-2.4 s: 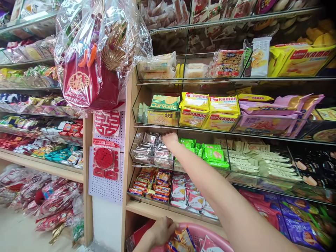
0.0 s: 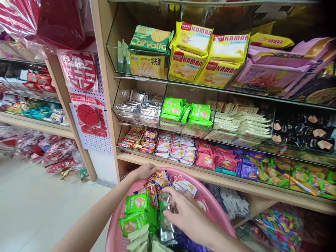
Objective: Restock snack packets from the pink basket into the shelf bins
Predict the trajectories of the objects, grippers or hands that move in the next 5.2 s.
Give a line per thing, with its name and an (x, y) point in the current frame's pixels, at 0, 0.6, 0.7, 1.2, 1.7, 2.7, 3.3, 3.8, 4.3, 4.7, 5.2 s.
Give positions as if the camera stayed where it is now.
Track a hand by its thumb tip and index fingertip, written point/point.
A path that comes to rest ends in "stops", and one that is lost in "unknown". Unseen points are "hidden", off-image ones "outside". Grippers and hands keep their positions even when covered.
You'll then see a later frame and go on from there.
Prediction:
pink plastic basket: (171, 217) (170, 218) (170, 218) (171, 203) (170, 197) (170, 189) (169, 188) (168, 180) (166, 179) stops
silver foil snack packet: (167, 209) (166, 218) (165, 219) hidden hidden hidden hidden hidden hidden hidden hidden
right hand: (169, 213)/(162, 194) (170, 209)/(166, 206) (170, 207)/(166, 205) (165, 202)/(162, 197) (147, 138)/(155, 152) (163, 123)/(168, 131) (161, 122)/(166, 132) (136, 96)/(138, 101) (132, 99)/(135, 98) (133, 99)/(135, 97) (141, 97)/(135, 94)

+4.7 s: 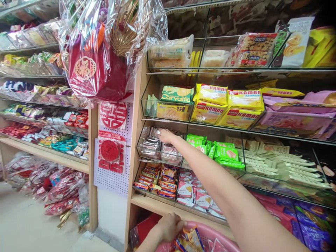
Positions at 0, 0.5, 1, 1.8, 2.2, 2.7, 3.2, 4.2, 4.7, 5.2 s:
pink plastic basket: (197, 241) (195, 240) (197, 248) outside outside outside outside outside outside outside
silver foil snack packet: hidden hidden (159, 131) outside outside outside outside hidden hidden hidden
left hand: (187, 221)/(183, 233) (187, 221)/(183, 233) (187, 221)/(182, 232) (189, 222)/(182, 234) (193, 224)/(182, 233) (192, 223)/(181, 234) (193, 223)/(182, 235) (189, 223)/(181, 235) (191, 223)/(181, 233) (193, 225)/(181, 233)
right hand: (156, 135)/(157, 132) (163, 133)/(158, 130) (159, 131)/(158, 132) outside/(227, 251) outside outside outside unknown

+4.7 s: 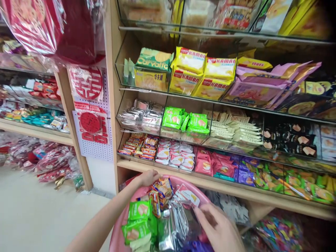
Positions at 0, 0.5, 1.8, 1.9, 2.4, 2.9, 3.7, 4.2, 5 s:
pink plastic basket: (169, 221) (173, 232) (173, 233) (173, 233) (174, 232) (168, 205) (168, 187) (168, 182) (167, 182)
right hand: (193, 211)/(196, 222) (170, 216)/(175, 216) (185, 214)/(189, 219) (185, 215)/(190, 220) (196, 185)/(205, 194) (180, 170)/(187, 177) (148, 109)/(147, 107) (151, 110)/(152, 104) unknown

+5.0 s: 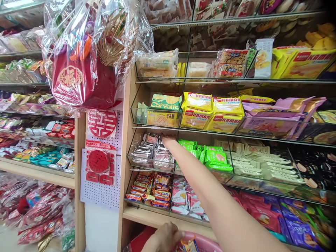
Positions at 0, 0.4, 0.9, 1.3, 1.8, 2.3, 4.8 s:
pink plastic basket: (192, 245) outside outside outside outside outside (196, 251)
silver foil snack packet: hidden hidden hidden (171, 151) outside outside hidden
left hand: (183, 232)/(179, 244) (184, 233)/(179, 245) (185, 233)/(178, 245) (187, 234)/(179, 247) (192, 235)/(180, 248) (192, 236)/(179, 247) (190, 231)/(181, 246)

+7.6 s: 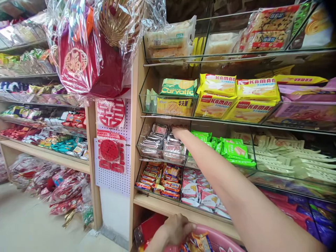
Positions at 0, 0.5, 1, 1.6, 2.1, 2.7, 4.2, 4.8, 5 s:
pink plastic basket: (202, 241) (206, 245) outside outside outside outside outside outside outside
silver foil snack packet: hidden hidden hidden (177, 132) outside outside hidden hidden hidden
left hand: (195, 225)/(191, 237) (195, 225)/(191, 237) (197, 226)/(189, 235) (202, 228)/(191, 238) (201, 228)/(192, 237) (204, 229)/(191, 238) (205, 231)/(190, 238) (204, 231)/(190, 238) (202, 229)/(189, 237)

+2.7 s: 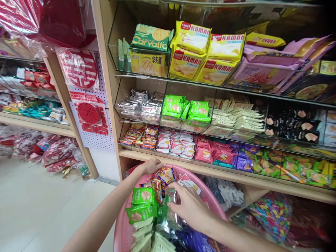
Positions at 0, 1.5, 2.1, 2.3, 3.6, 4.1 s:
pink plastic basket: (172, 213) (171, 215) (172, 204) (171, 200) (164, 181) (166, 172)
right hand: (173, 203)/(167, 190) (168, 194)/(172, 188) (189, 170)/(189, 171) (190, 173)/(190, 173) (165, 158)/(168, 161) (146, 97)/(148, 95)

